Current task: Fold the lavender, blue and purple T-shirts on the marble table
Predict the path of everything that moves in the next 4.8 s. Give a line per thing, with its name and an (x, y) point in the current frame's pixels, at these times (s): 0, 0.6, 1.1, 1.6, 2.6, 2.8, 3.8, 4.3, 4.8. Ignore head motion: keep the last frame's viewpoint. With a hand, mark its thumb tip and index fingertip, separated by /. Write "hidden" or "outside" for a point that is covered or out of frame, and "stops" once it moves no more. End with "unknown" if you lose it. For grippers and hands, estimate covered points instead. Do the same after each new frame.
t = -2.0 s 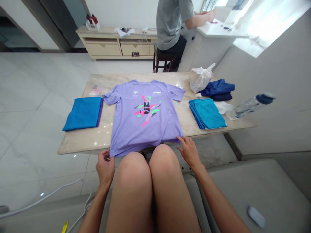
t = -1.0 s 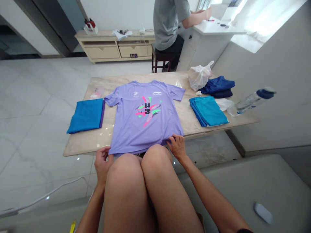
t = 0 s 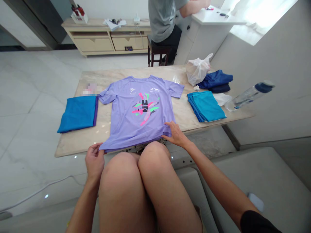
lavender printed T-shirt: (141, 111) (144, 115) (141, 120) (142, 118) (147, 113) (147, 112) (146, 119) (143, 121) (142, 119)
left hand: (104, 146)/(101, 145) (103, 159)/(98, 154) (113, 163)/(111, 160) (117, 147)/(119, 141) (132, 104)/(129, 98) (133, 104)/(129, 97) (125, 126)/(123, 122) (119, 111)/(111, 106) (128, 120)/(123, 113)
right hand: (163, 133)/(163, 125) (190, 142)/(183, 132) (179, 143)/(179, 138) (181, 149)/(177, 148) (157, 100)/(159, 94) (158, 100)/(159, 93) (179, 113)/(177, 112) (179, 95)/(184, 95) (179, 94)/(181, 95)

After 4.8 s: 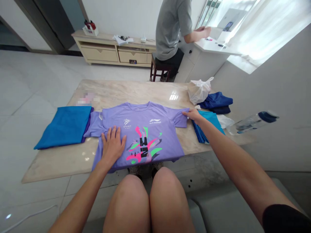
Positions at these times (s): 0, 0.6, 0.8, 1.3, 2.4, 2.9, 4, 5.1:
lavender printed T-shirt: (140, 136) (138, 138) (139, 138) (144, 136) (146, 137) (151, 137) (151, 137) (145, 143)
left hand: (125, 137)/(119, 128) (125, 139)/(122, 130) (125, 139)/(122, 130) (133, 132)/(131, 123) (103, 117)/(100, 118) (134, 115)/(133, 112) (138, 124)/(138, 116) (130, 142)/(130, 132)
right hand: (181, 112)/(183, 114) (156, 105)/(158, 110) (164, 108)/(160, 108) (160, 121)/(161, 114) (181, 126)/(181, 123) (181, 126)/(180, 124) (182, 126)/(180, 125) (161, 140)/(160, 131)

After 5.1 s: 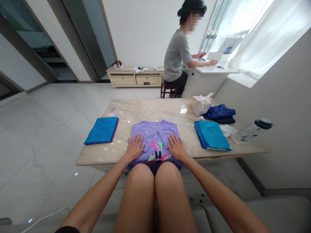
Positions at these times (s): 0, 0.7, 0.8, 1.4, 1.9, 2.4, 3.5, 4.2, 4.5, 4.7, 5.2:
lavender printed T-shirt: (155, 146) (156, 148) (156, 148) (155, 140) (155, 137) (154, 140) (154, 137) (154, 136) (154, 136) (154, 137) (158, 141)
left hand: (144, 144)/(144, 137) (138, 130)/(133, 128) (139, 131)/(134, 130) (138, 111)/(135, 111) (131, 122)/(128, 124) (126, 141)/(129, 142) (143, 135)/(141, 128) (156, 143)/(158, 144) (176, 146)/(175, 146) (190, 150)/(179, 143) (187, 150)/(185, 149)
right hand: (168, 145)/(168, 137) (170, 130)/(173, 127) (170, 132)/(172, 129) (168, 111)/(170, 110) (176, 120)/(177, 121) (184, 136)/(180, 135) (169, 133)/(170, 125) (182, 124)/(180, 126) (189, 130)/(186, 131) (190, 132)/(187, 133) (182, 132)/(183, 137)

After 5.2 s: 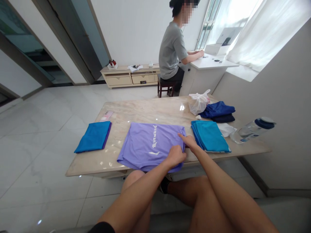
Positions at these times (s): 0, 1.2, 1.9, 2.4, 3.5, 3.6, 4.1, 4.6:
lavender printed T-shirt: (153, 145) (145, 148) (143, 148) (142, 147) (142, 146) (142, 148) (139, 145) (133, 133)
left hand: (183, 154)/(181, 153) (133, 152)/(131, 149) (121, 158)/(121, 159) (125, 144)/(123, 145) (129, 142)/(127, 141) (132, 138)/(130, 140) (133, 136)/(131, 139) (113, 126)/(113, 126)
right hand: (178, 134)/(180, 139) (145, 125)/(144, 122) (145, 120)/(144, 121) (156, 125)/(156, 125) (155, 143)/(157, 144) (152, 144)/(155, 146) (148, 135)/(151, 138) (144, 119)/(148, 121)

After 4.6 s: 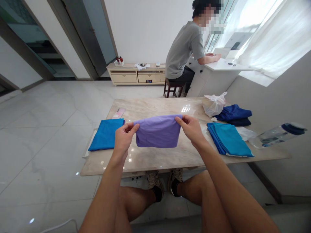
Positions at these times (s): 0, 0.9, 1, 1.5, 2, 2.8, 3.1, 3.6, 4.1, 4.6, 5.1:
lavender printed T-shirt: (157, 131) (156, 130) (155, 130) (155, 130) (155, 129) (154, 128) (153, 129) (147, 127) (157, 138) (165, 140) (159, 138)
left hand: (141, 123)/(137, 123) (139, 123)/(136, 124) (139, 123)/(135, 124) (136, 124)/(133, 124) (135, 124)/(133, 125) (134, 123)/(130, 127) (129, 119)/(123, 123) (120, 125)/(113, 128) (135, 128)/(147, 129) (156, 142)/(156, 138) (150, 141)/(149, 139)
right hand: (174, 117)/(174, 120) (173, 119)/(171, 121) (172, 119)/(171, 121) (172, 119)/(171, 120) (172, 116)/(173, 117) (170, 112)/(172, 115) (163, 117)/(169, 113) (160, 118)/(163, 119) (160, 114)/(165, 120) (172, 117)/(177, 124) (168, 124)/(170, 127)

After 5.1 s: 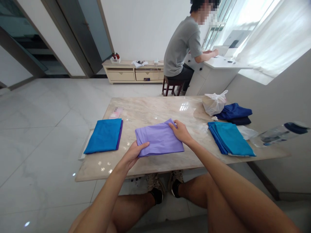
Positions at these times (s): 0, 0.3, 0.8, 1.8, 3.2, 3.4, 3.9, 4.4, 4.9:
lavender printed T-shirt: (159, 138) (159, 146) (161, 146) (160, 146) (235, 135) stops
left hand: (151, 143)/(149, 140) (143, 147)/(141, 142) (151, 151)/(148, 140) (146, 145)/(144, 144) (197, 140)/(188, 136) (193, 144)/(185, 139) (152, 204)/(149, 185) (149, 228)/(142, 198) outside/(153, 205)
right hand: (169, 124)/(171, 127) (175, 132)/(173, 130) (166, 142)/(165, 133) (165, 136)/(167, 137) (246, 158)/(249, 157) (246, 176)/(247, 176) (223, 211)/(224, 184) outside/(235, 206) outside/(229, 212)

